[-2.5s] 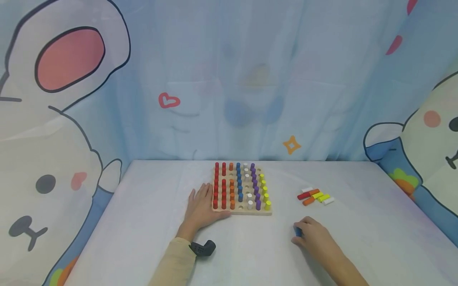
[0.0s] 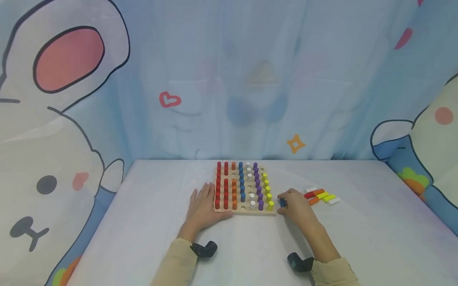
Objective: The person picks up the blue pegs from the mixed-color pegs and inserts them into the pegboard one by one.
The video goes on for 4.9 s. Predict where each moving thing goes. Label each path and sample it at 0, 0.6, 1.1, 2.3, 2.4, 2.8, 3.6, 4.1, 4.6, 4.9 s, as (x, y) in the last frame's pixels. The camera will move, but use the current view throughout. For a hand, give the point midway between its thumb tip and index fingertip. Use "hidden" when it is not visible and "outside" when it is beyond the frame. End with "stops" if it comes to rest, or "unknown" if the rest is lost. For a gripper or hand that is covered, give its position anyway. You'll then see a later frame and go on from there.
blue wooden peg: (282, 203) (283, 203) (282, 203) (281, 208) (281, 208) (281, 205) (278, 200) (272, 197) (259, 199) (251, 199)
right hand: (289, 204) (290, 203) (289, 203) (290, 203) (290, 202) (291, 200) (289, 196) (285, 194) (272, 196) (263, 196)

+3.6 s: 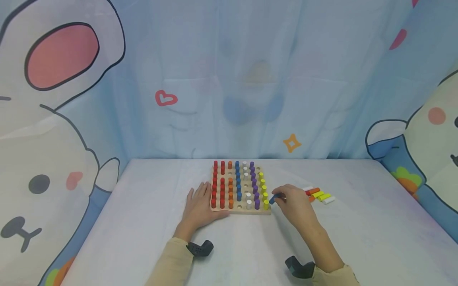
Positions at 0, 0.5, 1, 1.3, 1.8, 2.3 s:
blue wooden peg: (274, 199) (268, 196) (255, 198) (248, 198) (240, 204) (239, 206)
right hand: (285, 195) (281, 193) (269, 195) (260, 195) (252, 203) (249, 205)

